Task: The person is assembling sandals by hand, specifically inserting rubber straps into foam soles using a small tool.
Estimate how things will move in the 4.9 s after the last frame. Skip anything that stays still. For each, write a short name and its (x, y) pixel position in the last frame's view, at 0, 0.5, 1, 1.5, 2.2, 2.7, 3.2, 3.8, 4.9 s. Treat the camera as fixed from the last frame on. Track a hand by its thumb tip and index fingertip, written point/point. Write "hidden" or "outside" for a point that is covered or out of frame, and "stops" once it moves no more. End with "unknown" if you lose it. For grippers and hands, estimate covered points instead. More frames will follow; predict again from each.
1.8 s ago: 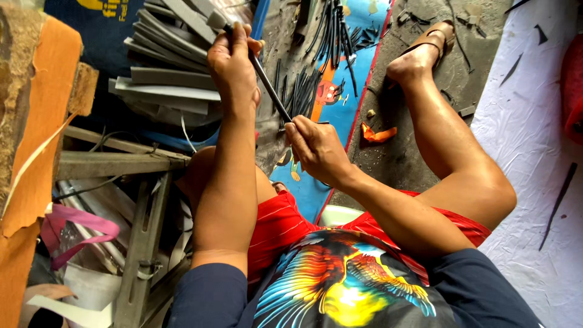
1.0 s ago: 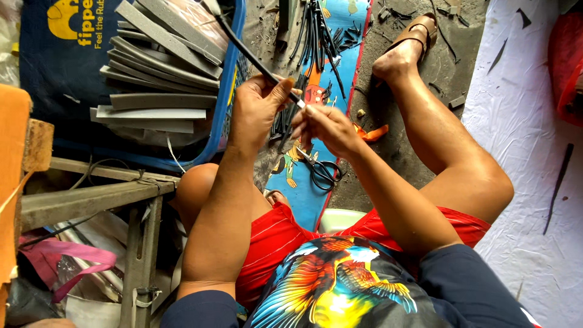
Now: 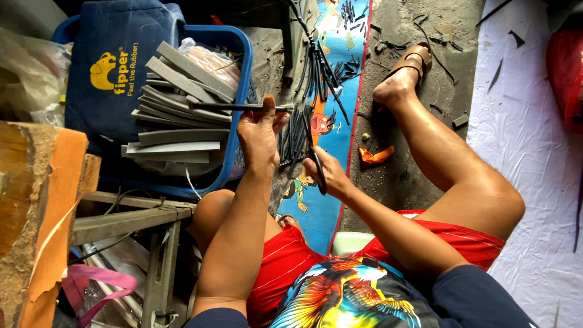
black rubber strap: (240, 108) (260, 117) (262, 118) (255, 109) (270, 115) (276, 119) (258, 125) (239, 119) (247, 112)
black-handled scissors: (314, 159) (317, 152) (322, 150) (322, 157) (319, 211) stops
left hand: (270, 96)/(267, 108) (291, 104)/(289, 116) (291, 105)/(288, 117) (283, 102)/(282, 109) (252, 91)/(267, 91) (266, 93)/(278, 96) (237, 87)/(251, 95) (198, 83)/(217, 91) (220, 89)/(230, 85)
right hand: (301, 160)/(304, 165) (300, 156)/(309, 161) (303, 157)/(311, 165) (305, 168)/(319, 173) (292, 142)/(291, 154) (275, 129)/(272, 136) (270, 149)/(270, 172) (290, 180)/(294, 161) (283, 145)/(294, 157)

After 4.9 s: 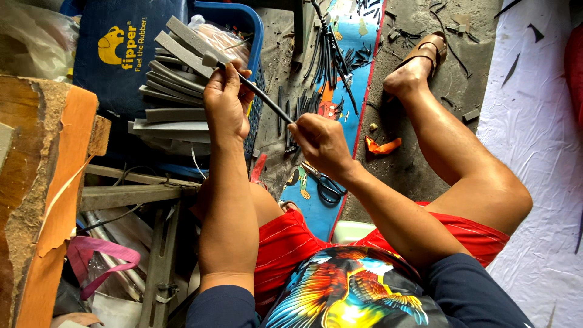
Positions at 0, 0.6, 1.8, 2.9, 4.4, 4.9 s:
black rubber strap: (257, 91) (270, 104) (247, 116) (238, 110) (285, 90) (303, 107)
black-handled scissors: (324, 185) (324, 185) (324, 185) (324, 185) (331, 144) (343, 138)
left hand: (231, 67)/(240, 63) (247, 65)/(256, 63) (217, 65)/(228, 71) (203, 68)/(216, 72) (288, 80)/(297, 82) (309, 98)/(317, 110)
right hand: (292, 127)/(303, 139) (263, 169)/(261, 90) (269, 162)/(279, 169) (268, 150)/(281, 158) (314, 156)/(320, 151) (326, 145)/(331, 145)

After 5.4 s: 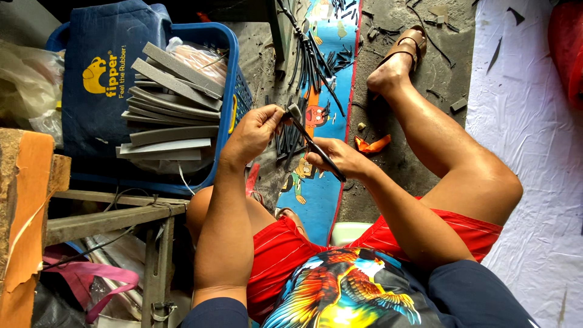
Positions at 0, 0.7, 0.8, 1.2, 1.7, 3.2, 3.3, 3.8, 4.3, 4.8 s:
black rubber strap: (278, 119) (267, 116) (260, 121) (265, 124) (277, 94) (236, 121) (229, 92) (232, 79) (243, 70) (244, 71)
black-handled scissors: (316, 149) (310, 159) (320, 177) (313, 188) stops
left hand: (283, 109)/(284, 129) (281, 118)/(283, 110) (284, 119)/(283, 107) (296, 127)/(288, 113) (249, 85)/(235, 87) (191, 85)/(214, 85) (227, 81)/(245, 86) (272, 98)/(273, 96) (272, 95)/(279, 100) (274, 95)/(282, 103)
right hand: (304, 155)/(312, 160) (317, 176)/(327, 165) (325, 183)/(332, 175) (300, 129)/(300, 109) (318, 113)/(317, 113) (257, 138)/(257, 137) (264, 125)/(261, 128) (274, 113)/(267, 114) (285, 113)/(278, 112) (282, 110)/(277, 113)

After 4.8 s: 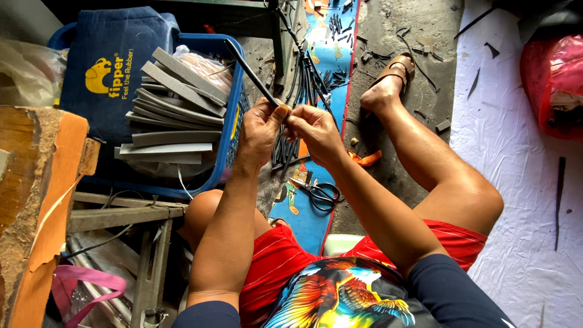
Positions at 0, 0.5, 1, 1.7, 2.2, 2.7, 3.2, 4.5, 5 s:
black rubber strap: (256, 80) (256, 90) (258, 102) (220, 104) (213, 95) (227, 104) (217, 100) (232, 103) (240, 113)
left hand: (284, 104)/(289, 113) (285, 104)/(289, 108) (261, 92)/(266, 96) (210, 91)/(227, 101) (201, 82)/(221, 90) (225, 91)/(240, 103) (204, 86)/(224, 93) (206, 85)/(207, 72) (195, 87)/(202, 90)
right hand: (288, 119)/(284, 121) (286, 123)/(277, 121) (271, 127)/(270, 135) (265, 147)/(269, 138) (236, 211)/(234, 206) (248, 152)/(261, 158) (267, 139)/(268, 150) (264, 139)/(267, 140) (282, 137)/(286, 148)

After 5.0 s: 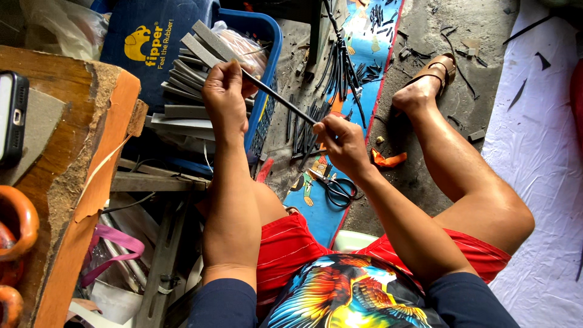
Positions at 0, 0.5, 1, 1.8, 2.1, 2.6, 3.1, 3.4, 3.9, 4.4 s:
black rubber strap: (276, 97) (278, 114) (321, 82) (298, 76) (290, 77) (289, 77) (289, 74) (284, 75) (287, 103) (293, 109)
left hand: (236, 65)/(242, 68) (230, 67)/(240, 76) (309, 95)/(311, 98) (317, 98)/(319, 93) (319, 99)/(317, 95) (316, 94)/(313, 94) (319, 97)/(314, 96) (317, 96)/(313, 91) (252, 70)/(258, 66) (256, 73)/(261, 75)
right hand: (316, 126)/(317, 138) (322, 151)/(327, 165) (328, 120)/(319, 129) (324, 111)/(316, 113) (318, 112)/(315, 114) (327, 102)/(318, 111) (321, 110)/(318, 114) (321, 111)/(316, 114) (323, 136)/(323, 134) (329, 141)/(332, 148)

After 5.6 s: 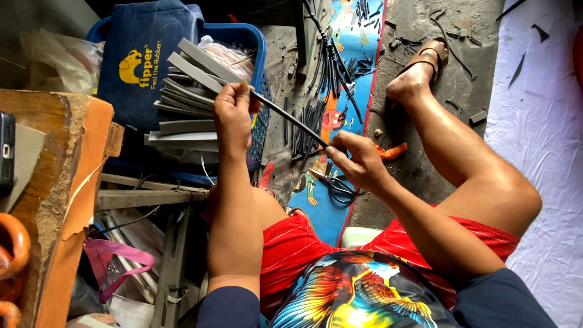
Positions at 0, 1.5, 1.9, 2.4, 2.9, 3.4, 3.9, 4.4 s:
black rubber strap: (289, 118) (305, 133) (289, 120) (294, 115) (292, 127) (295, 129) (298, 142) (299, 135)
left hand: (244, 84)/(252, 91) (298, 96)/(298, 96) (274, 86)/(271, 85) (267, 86)/(269, 87) (256, 85)/(259, 92) (255, 85)/(257, 96) (263, 97)/(265, 107) (272, 94)/(279, 100)
right hand: (330, 148)/(333, 157) (297, 118)/(291, 130) (306, 143)/(298, 155) (321, 146)/(316, 147) (324, 164)/(326, 166) (332, 166)/(339, 182) (336, 173)/(343, 189) (333, 158)/(333, 177)

